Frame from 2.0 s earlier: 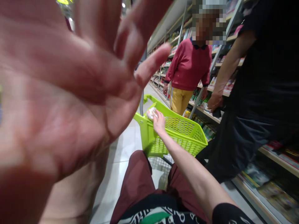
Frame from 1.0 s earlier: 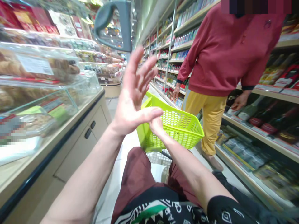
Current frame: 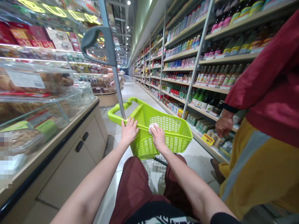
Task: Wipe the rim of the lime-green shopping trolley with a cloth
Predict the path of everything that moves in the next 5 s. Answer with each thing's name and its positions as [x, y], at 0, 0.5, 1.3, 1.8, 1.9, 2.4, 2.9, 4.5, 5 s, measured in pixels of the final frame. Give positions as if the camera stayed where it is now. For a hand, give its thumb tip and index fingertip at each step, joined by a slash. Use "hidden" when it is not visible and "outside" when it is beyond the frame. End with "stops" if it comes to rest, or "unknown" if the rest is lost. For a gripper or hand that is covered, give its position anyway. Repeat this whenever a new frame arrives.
lime-green shopping trolley: [156, 131] [155, 130] [159, 128] [160, 129] [160, 127] [155, 129] [154, 129] [148, 132] [147, 134]
small white cloth: [153, 128] [159, 129] [162, 128] [164, 127] [164, 127] [187, 132] [190, 133] [123, 94] [112, 94]
left hand: [138, 127]/[138, 121] [137, 129]/[138, 121] [148, 134]/[149, 125] [150, 138]/[152, 127] [149, 137]/[152, 127] [148, 137]/[152, 127] [152, 137]/[153, 127] [125, 113]/[119, 96] [118, 125]/[119, 115]
right hand: [155, 134]/[151, 129] [163, 133]/[158, 129] [166, 130]/[165, 125] unknown

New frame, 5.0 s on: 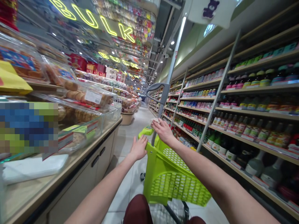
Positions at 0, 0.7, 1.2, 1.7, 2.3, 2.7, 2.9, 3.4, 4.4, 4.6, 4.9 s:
lime-green shopping trolley: [171, 169] [174, 170] [175, 169] [175, 171] [178, 167] [178, 167] [178, 167] [178, 167] [181, 167] stops
small white cloth: [153, 123] [151, 144] [151, 143] [153, 130] [151, 139] [149, 173] [151, 150] [151, 161] [177, 160] [171, 157] [191, 168]
left hand: [146, 151]/[149, 141] [144, 152]/[147, 141] [145, 150]/[146, 139] [149, 146]/[150, 136] [140, 153]/[141, 143] [140, 167]/[142, 156] [141, 166]/[142, 155] [143, 169]/[145, 157] [159, 162]/[164, 153] [162, 164]/[167, 155] [163, 165]/[167, 155]
right hand: [156, 131]/[151, 127] [155, 150]/[150, 147] [154, 149]/[149, 145] [157, 133]/[152, 128] [154, 144]/[149, 140] [151, 178]/[147, 174] [153, 158]/[149, 154] [153, 169]/[149, 164] [179, 167]/[175, 158] [170, 165]/[166, 157] [192, 176]/[187, 166]

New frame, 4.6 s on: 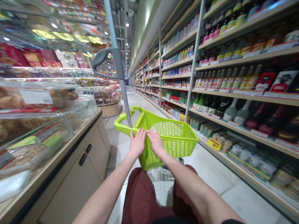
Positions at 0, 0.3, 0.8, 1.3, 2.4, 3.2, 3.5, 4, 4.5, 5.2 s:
small white cloth: [151, 131] [172, 134] [186, 134] [196, 136] [145, 132] [166, 148] [173, 137] [183, 139] [187, 143] [197, 137]
left hand: [142, 141]/[147, 132] [144, 141]/[146, 131] [160, 144]/[162, 135] [169, 146]/[172, 137] [141, 152]/[140, 140] [160, 156]/[162, 144] [165, 152]/[168, 140] [171, 152]/[174, 142] [179, 154]/[183, 145] [185, 150]/[188, 143]
right hand: [151, 138]/[147, 133] [174, 140]/[168, 134] [185, 140]/[181, 135] [197, 144]/[193, 137] [147, 140]/[142, 135] [166, 156]/[162, 152] [178, 143]/[173, 137] [188, 146]/[183, 140] [192, 149]/[187, 144] [203, 146]/[198, 139]

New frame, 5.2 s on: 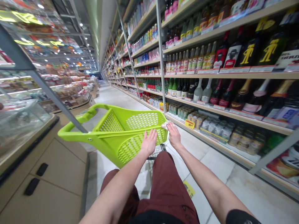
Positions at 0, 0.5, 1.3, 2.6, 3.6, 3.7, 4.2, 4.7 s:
small white cloth: [165, 126] [157, 128] [142, 143] [120, 145] [103, 150] [99, 152] [95, 157] [97, 132]
left hand: [153, 142]/[157, 134] [146, 143]/[150, 133] [131, 150]/[136, 139] [107, 158]/[110, 144] [90, 169]/[93, 152] [88, 169]/[91, 153] [77, 166]/[75, 151] [82, 147]/[84, 133]
right hand: [171, 133]/[166, 127] [163, 136]/[158, 129] [145, 148]/[139, 145] [125, 149]/[117, 147] [104, 158]/[99, 156] [101, 157]/[95, 156] [96, 160]/[91, 159] [105, 137]/[96, 134]

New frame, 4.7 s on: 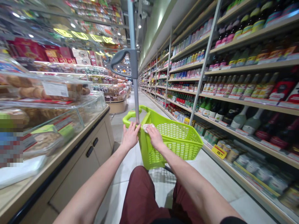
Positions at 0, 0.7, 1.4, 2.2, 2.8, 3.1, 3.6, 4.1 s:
lime-green shopping trolley: [166, 138] [166, 138] [167, 137] [163, 139] [166, 137] [167, 135] [158, 137] [155, 137]
small white cloth: [147, 128] [156, 131] [152, 125] [152, 94] [148, 128] [157, 128] [173, 125] [176, 127]
left hand: [136, 135]/[140, 125] [137, 129]/[137, 124] [146, 130]/[145, 125] [146, 132]/[147, 124] [145, 132]/[146, 125] [153, 133]/[152, 123] [161, 137]/[159, 125] [157, 134]/[154, 121]
right hand: [152, 134]/[146, 129] [161, 140]/[153, 133] [154, 131]/[148, 125] [153, 105]/[147, 100] [152, 133]/[146, 127] [162, 134]/[156, 128] [177, 128]/[172, 124] [183, 132]/[175, 126]

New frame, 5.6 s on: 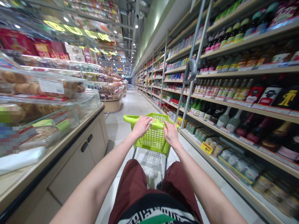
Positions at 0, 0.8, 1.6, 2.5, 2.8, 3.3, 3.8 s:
small white cloth: [151, 120] [145, 120] [156, 121] [153, 119] [165, 121] [154, 119] [145, 114]
left hand: [150, 124]/[152, 120] [146, 121]/[147, 118] [157, 124]/[159, 121] [153, 120]/[154, 119] [166, 125]/[167, 123] [154, 123]/[156, 120] [143, 117]/[145, 113]
right hand: [165, 128]/[163, 121] [171, 128]/[169, 123] [169, 127]/[166, 124] [169, 127]/[167, 121] [168, 128]/[169, 119] [171, 128]/[170, 120] [169, 126]/[169, 118]

